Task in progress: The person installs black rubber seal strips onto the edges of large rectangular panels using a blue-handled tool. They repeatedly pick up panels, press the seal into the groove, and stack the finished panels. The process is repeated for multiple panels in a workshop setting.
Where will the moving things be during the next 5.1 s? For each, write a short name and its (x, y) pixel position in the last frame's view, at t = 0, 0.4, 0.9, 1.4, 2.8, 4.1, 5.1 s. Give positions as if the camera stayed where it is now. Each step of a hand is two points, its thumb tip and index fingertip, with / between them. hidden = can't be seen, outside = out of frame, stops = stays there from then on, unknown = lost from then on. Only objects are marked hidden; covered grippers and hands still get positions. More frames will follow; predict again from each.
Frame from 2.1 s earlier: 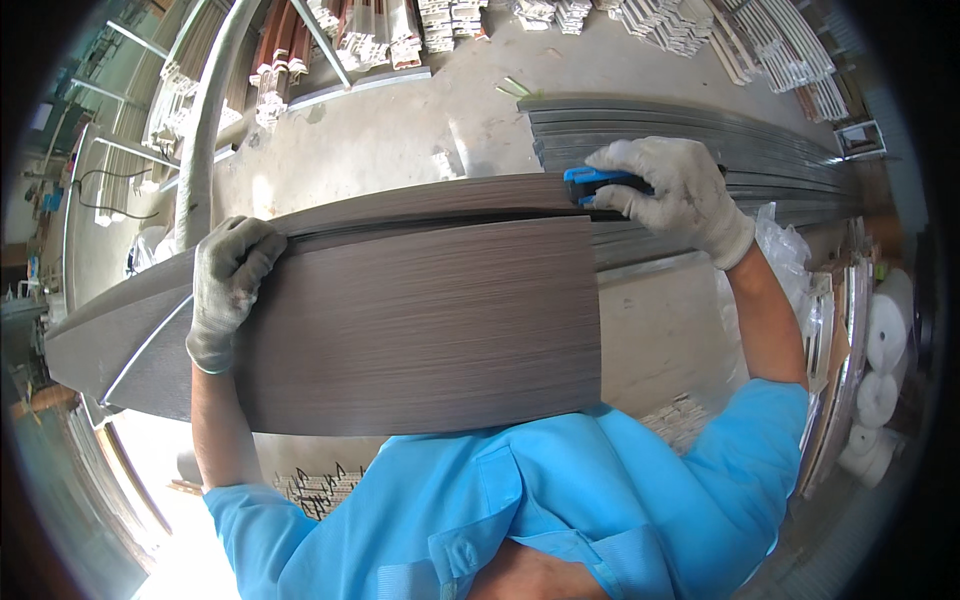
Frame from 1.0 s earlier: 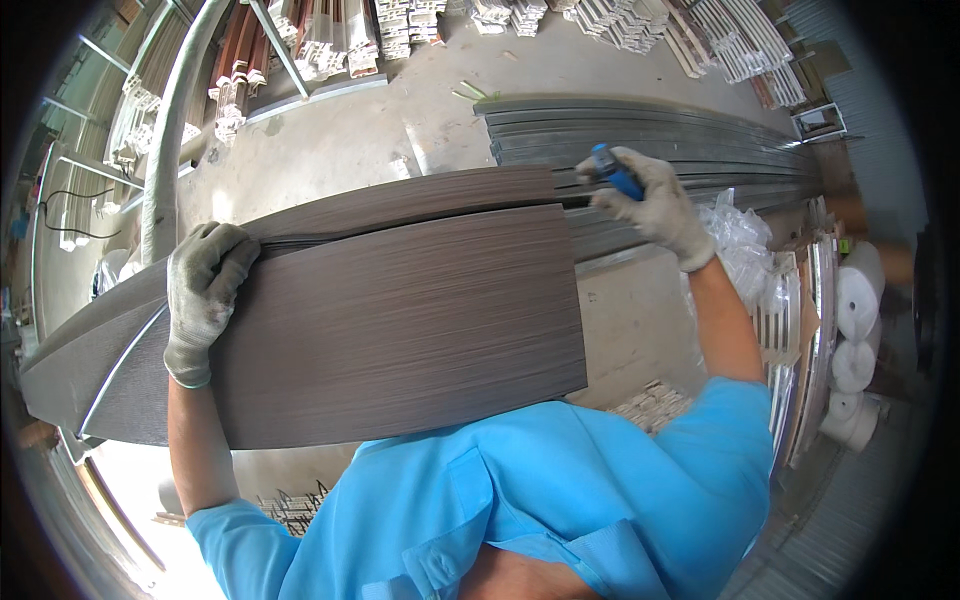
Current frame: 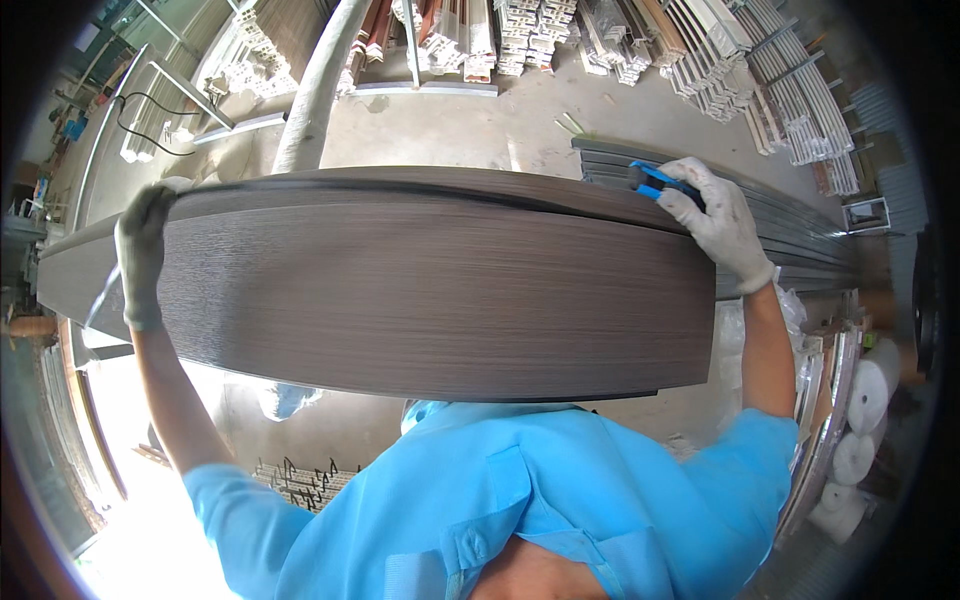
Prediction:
blue and black hand tool: (665, 183) (602, 199) (307, 170) (339, 162) (199, 178) (103, 219) (133, 182)
black rubber seal strip: (300, 183) (304, 192) (251, 185) (192, 232) (98, 248) (100, 227) (93, 238)
left hand: (170, 207)/(174, 201) (206, 189)/(201, 200) (216, 180)/(213, 181) (113, 288)/(114, 284) (63, 312)/(65, 301) (91, 226)/(90, 229) (74, 261)/(74, 259)
right hand: (664, 200)/(666, 177) (597, 213)/(602, 186) (304, 188)/(315, 161) (330, 180)/(343, 146) (193, 193)/(203, 163) (101, 230)/(110, 214) (128, 194)/(138, 169)

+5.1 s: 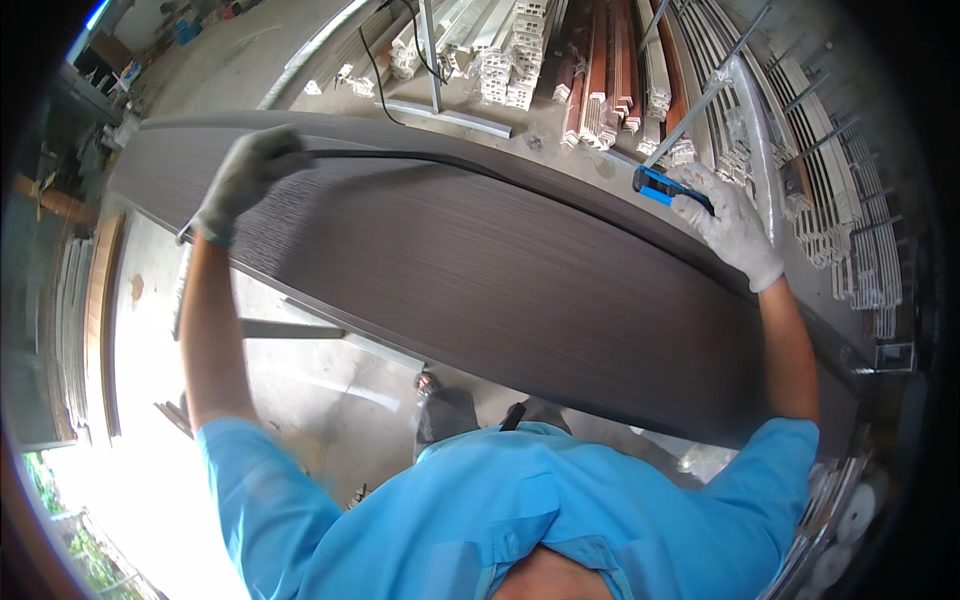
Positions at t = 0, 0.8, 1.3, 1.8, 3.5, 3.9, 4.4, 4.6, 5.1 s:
blue and black hand tool: (669, 187) (607, 199) (473, 150) (348, 114) (331, 121) (252, 115) (245, 108) (260, 98) (280, 92)
black rubber seal strip: (382, 153) (347, 137) (317, 133) (283, 125) (252, 134) (226, 124) (224, 121) (208, 118) (152, 184)
left hand: (303, 162)/(298, 160) (250, 115)/(243, 124) (256, 123)/(252, 128) (251, 128)/(248, 123) (194, 121)/(190, 126) (198, 122)/(198, 123) (203, 118)/(199, 120) (179, 136)/(184, 119) (101, 235)/(102, 230)
right hand: (675, 203)/(676, 177) (606, 209)/(613, 186) (472, 162)/(483, 140) (345, 125)/(358, 105) (329, 132)/(337, 111) (252, 122)/(263, 115) (244, 113)/(248, 98) (255, 105)/(265, 88) (271, 101)/(288, 82)

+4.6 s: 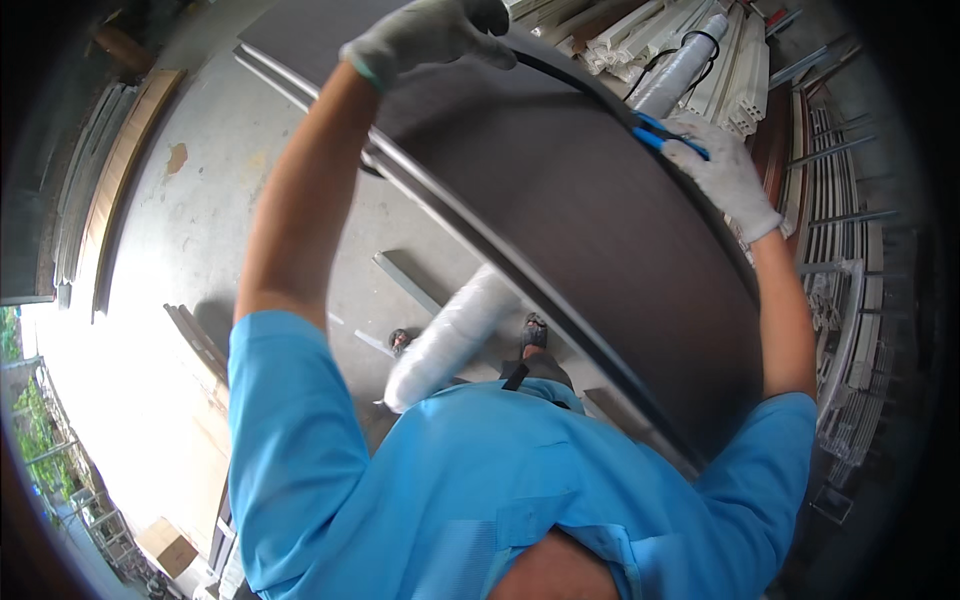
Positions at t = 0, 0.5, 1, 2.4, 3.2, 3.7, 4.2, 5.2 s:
blue and black hand tool: (666, 138) (685, 152) (698, 173) (680, 192) (511, 35) (453, 4) outside outside
black rubber seal strip: (570, 78) (362, 84) (367, 24) (473, 125) (411, 37) (380, 10) outside outside
left hand: (496, 58)/(500, 30) (197, 123)/(202, 113) (248, 16)/(252, 23) outside outside outside outside outside
right hand: (667, 149)/(669, 125) (682, 161)/(691, 143) (694, 180)/(706, 167) (680, 203)/(686, 183) (505, 40)/(514, 28) (450, 8)/outside outside outside

